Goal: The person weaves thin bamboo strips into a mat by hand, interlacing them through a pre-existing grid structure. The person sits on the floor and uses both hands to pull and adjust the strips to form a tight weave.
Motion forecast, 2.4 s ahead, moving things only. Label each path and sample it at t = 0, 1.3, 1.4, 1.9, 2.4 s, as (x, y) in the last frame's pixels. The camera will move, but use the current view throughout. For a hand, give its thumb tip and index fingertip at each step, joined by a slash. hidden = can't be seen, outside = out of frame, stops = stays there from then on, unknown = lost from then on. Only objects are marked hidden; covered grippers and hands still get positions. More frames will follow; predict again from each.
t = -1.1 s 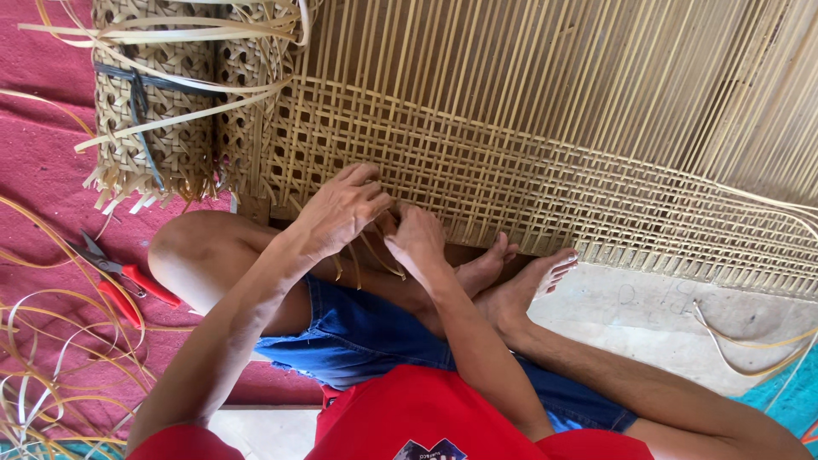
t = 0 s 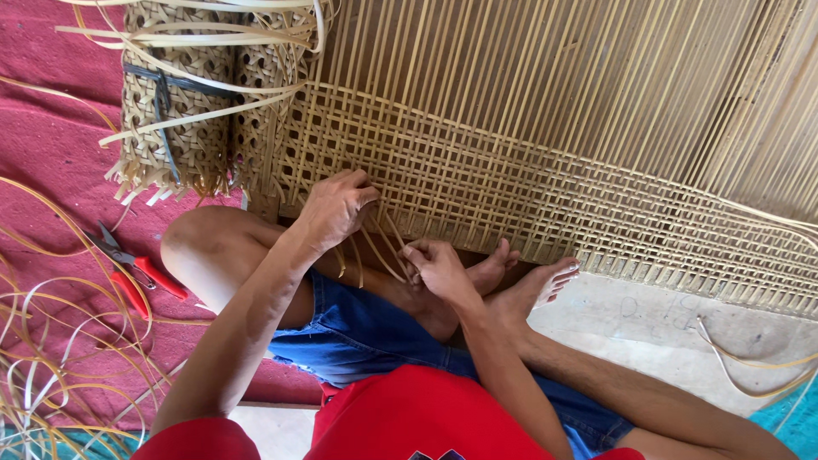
left hand: (371, 199)/(373, 202) (311, 131)/(320, 128) (312, 130)/(318, 131) (334, 165)/(318, 137) (352, 131)/(369, 121)
right hand: (405, 252)/(399, 258) (358, 144)/(362, 137) (363, 144)/(361, 139) (419, 166)/(417, 151) (414, 153)/(413, 136)

